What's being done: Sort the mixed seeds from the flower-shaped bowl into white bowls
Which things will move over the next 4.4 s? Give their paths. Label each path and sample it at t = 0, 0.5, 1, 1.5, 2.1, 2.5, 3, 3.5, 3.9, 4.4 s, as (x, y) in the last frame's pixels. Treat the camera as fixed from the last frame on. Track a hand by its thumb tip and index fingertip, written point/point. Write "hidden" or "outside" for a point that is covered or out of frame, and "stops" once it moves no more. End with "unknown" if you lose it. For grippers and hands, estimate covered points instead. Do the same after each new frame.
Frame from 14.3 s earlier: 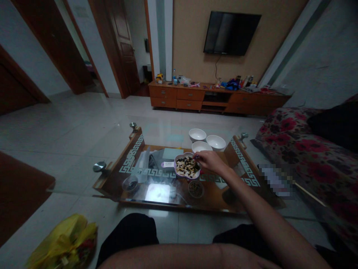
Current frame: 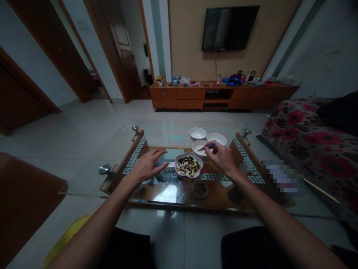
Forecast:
purple tweezers: (206, 146) (190, 159) (185, 162) (189, 157) (205, 142) (192, 152) (186, 157) (189, 155) (186, 157) (192, 150)
left hand: (169, 163)/(168, 153) (168, 167)/(169, 164) stops
right hand: (205, 148)/(205, 147) (188, 161)/(185, 161) (186, 166)/(181, 164) (185, 157)/(185, 157) (203, 142)/(203, 144) (191, 153)/(190, 153) (184, 159)/(184, 160) (186, 156)/(185, 157) (185, 160)/(183, 160) (192, 151)/(190, 152)

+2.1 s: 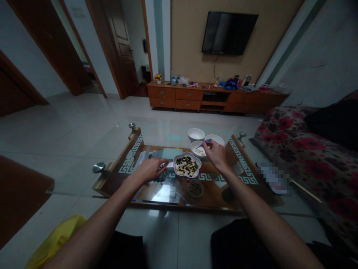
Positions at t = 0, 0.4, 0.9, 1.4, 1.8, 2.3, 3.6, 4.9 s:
purple tweezers: (204, 143) (191, 152) (184, 157) (187, 155) (185, 157) (191, 150) (184, 158) (186, 156)
right hand: (202, 143)/(202, 144) (190, 153)/(188, 154) (182, 159)/(182, 160) (185, 157)/(184, 157) (183, 160)/(181, 160) (190, 151)/(188, 152) (182, 160)/(182, 161) (185, 158)/(183, 157)

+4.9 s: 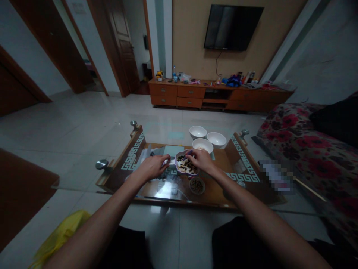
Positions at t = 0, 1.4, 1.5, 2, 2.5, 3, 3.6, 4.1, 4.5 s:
purple tweezers: (187, 153) (198, 150) (193, 153) (188, 155) (209, 139) (202, 146) (193, 152) (206, 141) (200, 147)
right hand: (187, 155)/(185, 154) (196, 151)/(195, 151) (190, 154)/(189, 155) (186, 156)/(185, 156) (207, 139)/(206, 140) (200, 145)/(199, 146) (190, 154)/(191, 155) (203, 142)/(202, 143) (198, 148)/(196, 148)

